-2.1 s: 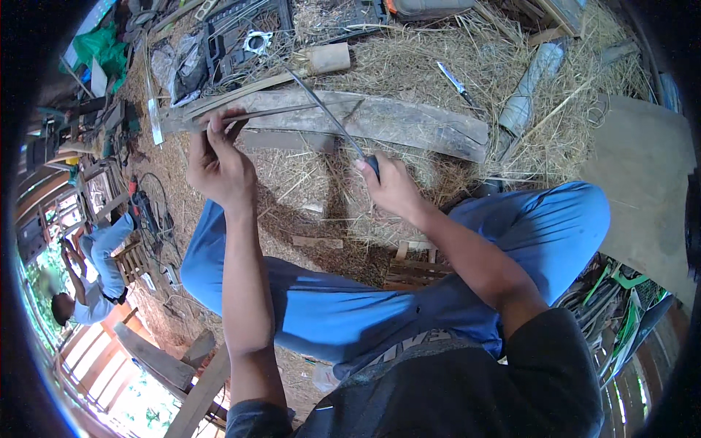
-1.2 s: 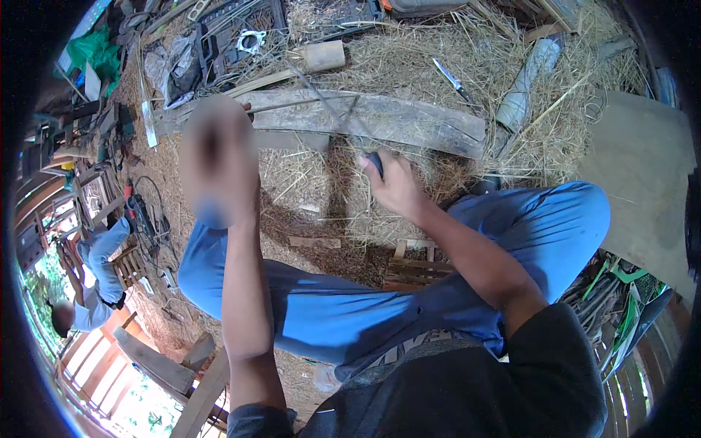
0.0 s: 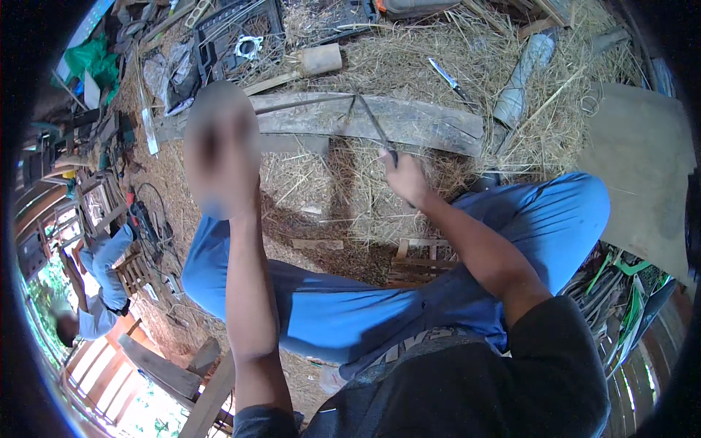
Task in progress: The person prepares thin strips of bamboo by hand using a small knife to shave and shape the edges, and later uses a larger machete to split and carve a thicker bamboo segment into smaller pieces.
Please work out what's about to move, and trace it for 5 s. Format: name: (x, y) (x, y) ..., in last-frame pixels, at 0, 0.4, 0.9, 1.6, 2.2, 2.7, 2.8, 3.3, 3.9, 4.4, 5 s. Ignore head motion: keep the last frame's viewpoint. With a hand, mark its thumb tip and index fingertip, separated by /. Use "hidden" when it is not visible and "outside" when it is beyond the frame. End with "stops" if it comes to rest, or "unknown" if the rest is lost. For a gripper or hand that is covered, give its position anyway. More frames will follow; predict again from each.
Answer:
black-handled machete: (377, 128) (325, 118) (375, 129) (373, 130) (328, 117) (344, 118) (308, 125) (338, 121) (339, 127) (367, 131) (368, 132)
right hand: (385, 150)/(397, 163) (358, 162)/(372, 169) (379, 154)/(388, 159) (380, 151)/(391, 168) (350, 156)/(366, 163) (357, 153)/(369, 159) (350, 162)/(362, 166) (356, 160)/(368, 157) (363, 157)/(377, 161) (372, 153)/(383, 167) (369, 150)/(382, 164)

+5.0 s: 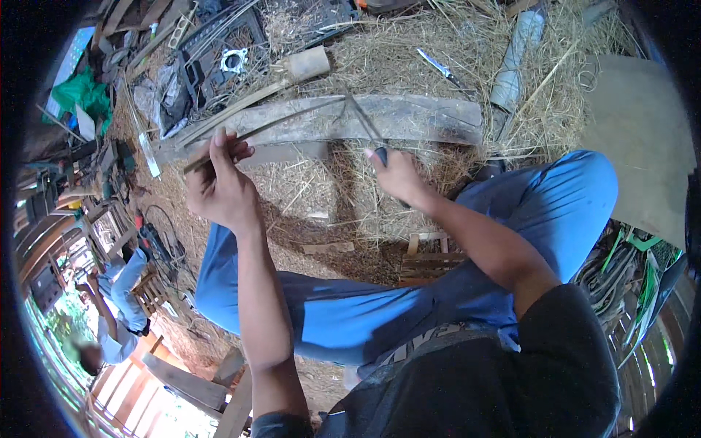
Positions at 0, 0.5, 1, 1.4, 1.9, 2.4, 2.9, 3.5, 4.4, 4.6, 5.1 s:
thin bamboo strip: (263, 127) (262, 128) (270, 131) (272, 129) (270, 127) (271, 128) (271, 130) (269, 128) (247, 68) (255, 68) (260, 63)
black-handled machete: (367, 131) (295, 133) (298, 131) (309, 130) (369, 124) (349, 121) (340, 130) (344, 120) outside outside outside
left hand: (215, 131)/(222, 126) (210, 142)/(217, 134) (226, 144)/(226, 136) (222, 141)/(228, 130) (220, 141)/(227, 130) (222, 136)/(229, 126) (221, 138)/(226, 132) (223, 137)/(228, 129) (140, 143)/(149, 133) (140, 142)/(151, 130) (131, 150)/(155, 120)
right hand: (370, 150)/(384, 162) (335, 177)/(351, 168) (338, 172)/(354, 168) (344, 171)/(362, 166) (360, 153)/(377, 157) (363, 156)/(381, 155) (361, 160)/(380, 158) (371, 152)/(387, 165) (462, 14)/(458, 39) outside/(453, 20) (463, 7)/(461, 18)

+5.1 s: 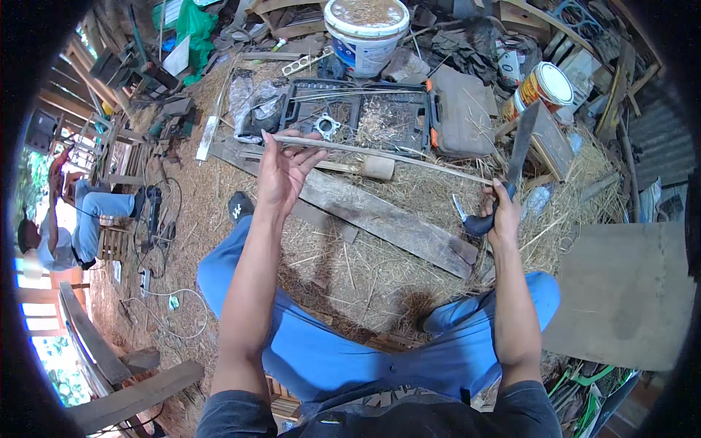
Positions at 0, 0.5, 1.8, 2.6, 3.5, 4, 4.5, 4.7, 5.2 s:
thin bamboo strip: (381, 154) (405, 162) (414, 231) (398, 206) (362, 195) (362, 203) (365, 205) (370, 205) (369, 209)
black-handled machete: (517, 162) (532, 175) (504, 166) (505, 167) (488, 170) (389, 215) (385, 234) (381, 223) (392, 242)
left hand: (266, 131)/(296, 130) (297, 136)/(312, 135) (415, 227)/(415, 225) (375, 183)/(376, 178) (355, 182)/(358, 180) (353, 195)/(355, 194) (353, 197)/(356, 196) stops
right hand: (497, 177)/(493, 184) (511, 186)/(511, 186) (485, 195)/(486, 191) (487, 192)/(488, 190) (474, 195)/(474, 194) (393, 242)/(394, 249) (383, 251)/(387, 262) (386, 251)/(389, 263) (390, 262)/(396, 272)

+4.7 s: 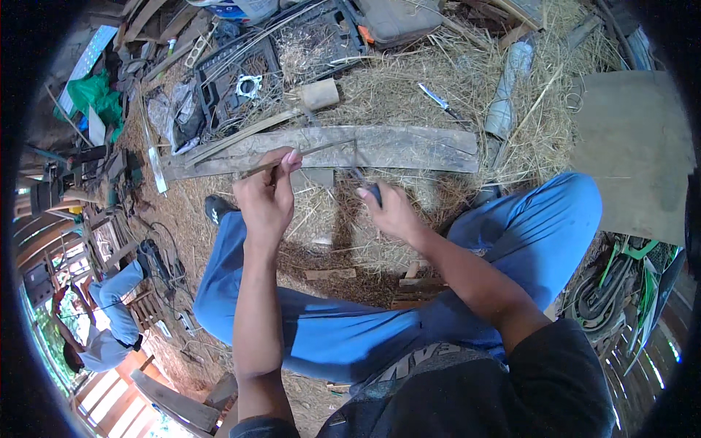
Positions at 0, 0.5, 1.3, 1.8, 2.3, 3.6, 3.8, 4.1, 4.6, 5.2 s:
thin bamboo strip: (305, 152) (306, 157) (295, 154) (288, 154) (278, 159) (275, 155) (274, 155) (272, 156) (274, 152) (271, 150)
black-handled machete: (342, 157) (369, 169) (371, 165) (329, 164) (341, 163) (340, 164) (300, 165) (316, 165) (351, 160) (357, 159)
left hand: (283, 153)/(289, 151) (285, 158)/(288, 155) (269, 153)/(270, 151) (261, 158)/(261, 153) (254, 162)/(257, 158) (250, 160)/(258, 156) (251, 159)/(259, 157) (250, 159)/(258, 158) (252, 155)/(260, 153) (243, 151)/(252, 150)
right hand: (362, 186)/(374, 195) (376, 192)/(390, 198) (380, 187)/(392, 199) (352, 193)/(365, 196) (354, 186)/(368, 192) (352, 185)/(368, 196) (336, 198)/(351, 200) (345, 196)/(359, 199) (359, 188)/(374, 195) (370, 187)/(385, 194)

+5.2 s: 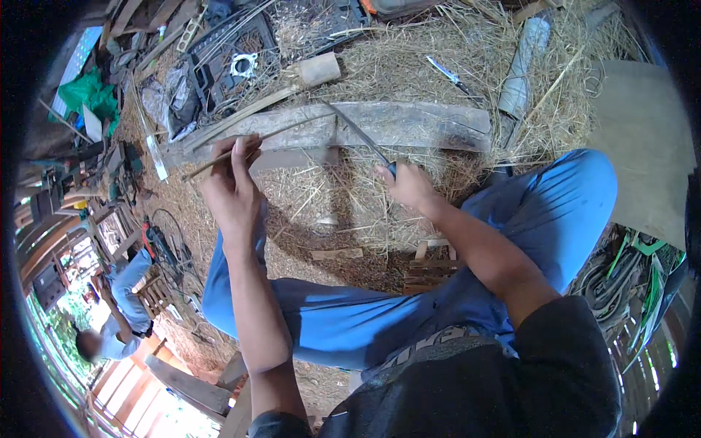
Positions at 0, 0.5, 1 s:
thin bamboo strip: (266, 137) (263, 151) (271, 151)
black-handled machete: (364, 137) (363, 138) (319, 137)
left hand: (235, 141)/(246, 138) (220, 162)/(224, 153) (242, 171)/(245, 157)
right hand: (377, 167)/(393, 173) (377, 163)/(393, 174) (343, 164)/(363, 171)

